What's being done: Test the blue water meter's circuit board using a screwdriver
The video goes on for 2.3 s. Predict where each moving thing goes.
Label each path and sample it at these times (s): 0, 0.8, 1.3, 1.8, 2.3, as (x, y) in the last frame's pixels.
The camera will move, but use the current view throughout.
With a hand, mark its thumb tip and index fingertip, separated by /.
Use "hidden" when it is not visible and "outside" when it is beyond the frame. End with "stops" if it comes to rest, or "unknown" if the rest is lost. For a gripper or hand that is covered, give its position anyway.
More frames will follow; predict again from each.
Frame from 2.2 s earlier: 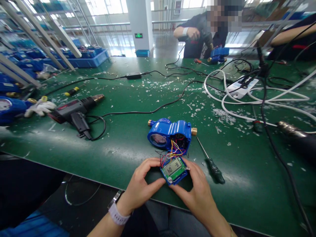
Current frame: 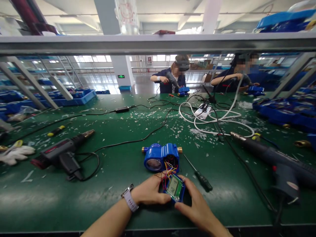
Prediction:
left hand: (171, 200)/(178, 179) (170, 197)/(177, 183) (174, 209)/(178, 175) (172, 200)/(178, 178) (171, 201)/(177, 181)

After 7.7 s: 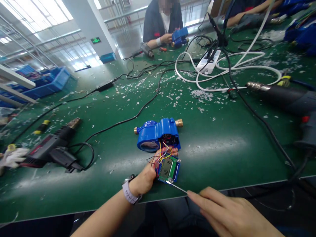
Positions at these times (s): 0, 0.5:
green-handled screwdriver: (190, 194) (186, 200)
left hand: (154, 169)/(171, 148) (146, 157)/(165, 150)
right hand: (217, 208)/(189, 195) (202, 211)/(180, 197)

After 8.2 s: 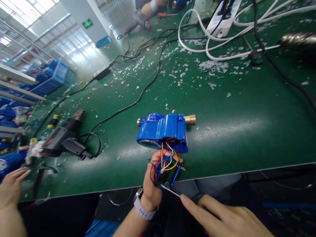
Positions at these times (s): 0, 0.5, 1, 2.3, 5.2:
LCD circuit board in blue holder: (168, 174) (169, 173) (168, 173) (168, 175) (173, 179)
left hand: (151, 160)/(169, 156) (155, 161)/(168, 150) (145, 181)/(166, 147) (145, 162)/(166, 150) (161, 171)/(175, 159)

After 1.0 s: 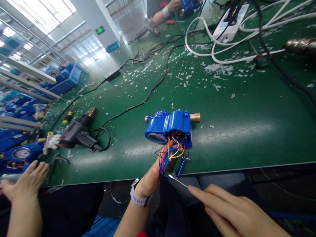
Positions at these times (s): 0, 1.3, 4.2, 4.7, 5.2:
LCD circuit board in blue holder: (173, 163) (173, 165) (178, 167) stops
green-handled screwdriver: (191, 189) (187, 190) hidden (193, 195) (197, 196)
left hand: (153, 167)/(172, 142) (153, 153)/(172, 144) (167, 159)/(180, 151) (168, 158)/(179, 152) (169, 156)/(180, 152)

